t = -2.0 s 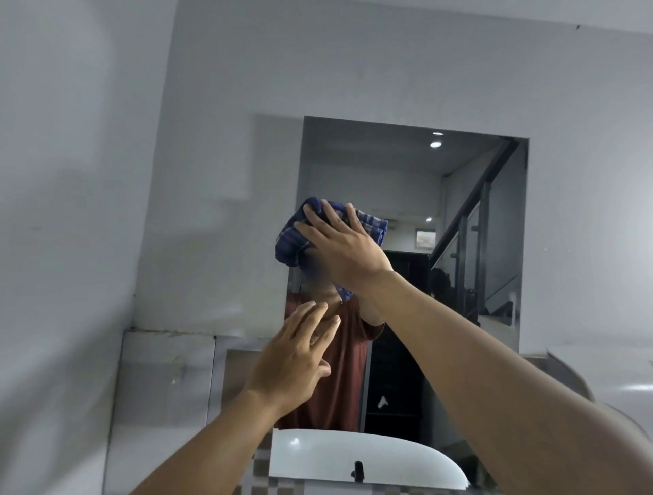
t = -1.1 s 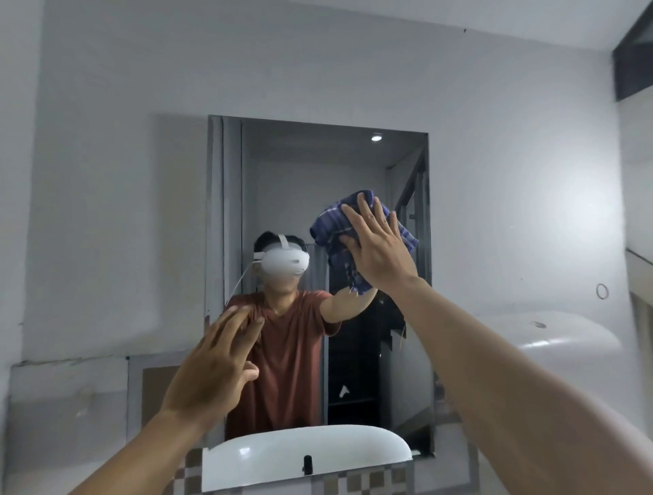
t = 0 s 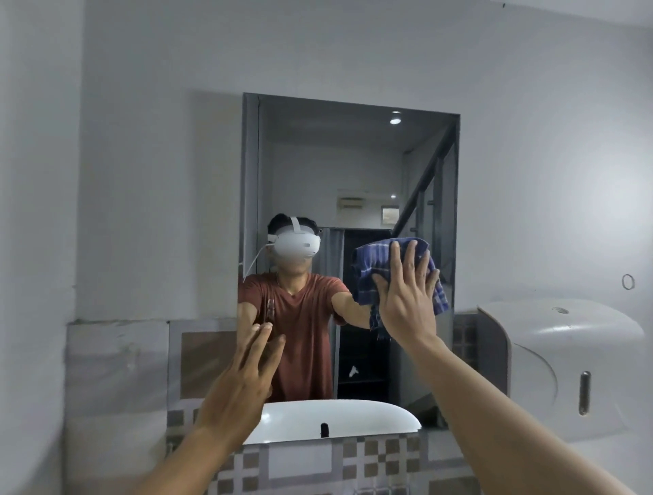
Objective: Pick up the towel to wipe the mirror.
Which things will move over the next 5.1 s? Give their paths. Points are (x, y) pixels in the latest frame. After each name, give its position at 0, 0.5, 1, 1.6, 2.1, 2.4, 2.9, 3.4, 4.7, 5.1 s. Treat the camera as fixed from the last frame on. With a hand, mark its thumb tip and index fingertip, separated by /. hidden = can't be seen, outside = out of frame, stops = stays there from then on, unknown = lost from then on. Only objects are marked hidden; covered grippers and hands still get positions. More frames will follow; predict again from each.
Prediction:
blue plaid towel: (398, 277) (316, 249) (286, 284) (361, 296) (402, 275) (425, 281) (413, 313) (336, 304) (392, 327) (419, 367)
left hand: (247, 389)/(276, 339) (256, 399)/(272, 349) (265, 398)/(271, 351) (270, 350)/(274, 315) (268, 331)/(280, 263) (267, 329)/(280, 263) (264, 276)/(278, 224) (262, 268)/(276, 226) (278, 332)/(284, 286) (275, 329)/(284, 283)
right hand: (380, 272)/(398, 245) (291, 255)/(306, 220) (277, 300)/(255, 271) (345, 308)/(344, 277) (391, 279)/(393, 248) (417, 279)/(425, 250) (406, 310)/(422, 284) (316, 310)/(324, 278) (378, 332)/(386, 300) (408, 365)/(426, 335)

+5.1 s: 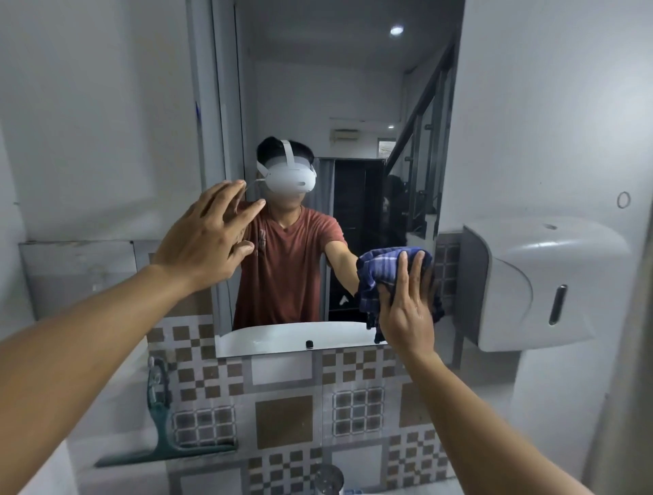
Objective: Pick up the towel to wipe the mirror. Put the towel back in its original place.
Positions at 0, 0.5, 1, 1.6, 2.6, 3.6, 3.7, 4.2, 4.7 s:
blue plaid towel: (398, 285) (379, 303) (278, 289) (307, 329) (353, 344) (266, 398) (260, 411) (262, 374) (215, 349)
left hand: (248, 248)/(254, 199) (245, 249)/(252, 200) (231, 226)/(246, 194) (255, 264)/(254, 211) (258, 266)/(255, 211) (254, 265)/(254, 213) (252, 267)/(254, 217) (251, 339)/(262, 319) (205, 297)/(195, 296)
right hand: (387, 283)/(408, 253) (367, 301)/(386, 274) (259, 310)/(256, 273) (298, 355)/(277, 318) (346, 368)/(336, 325) (262, 411)/(239, 402) (263, 425)/(237, 400) (281, 359)/(264, 326) (258, 302)/(242, 306)

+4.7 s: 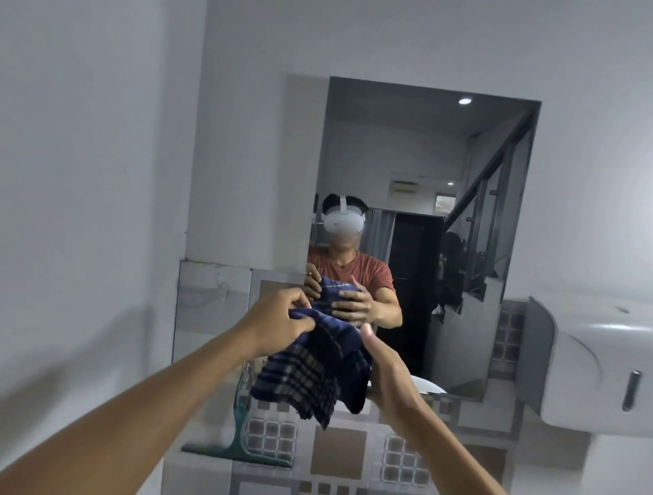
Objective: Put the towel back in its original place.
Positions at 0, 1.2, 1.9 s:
blue plaid towel: (316, 362) (210, 297) (216, 299)
left hand: (313, 321)/(308, 319) (202, 262)/(214, 257) (210, 280)/(217, 262)
right hand: (354, 332)/(338, 333) (239, 273)/(229, 267) (226, 288)/(223, 276)

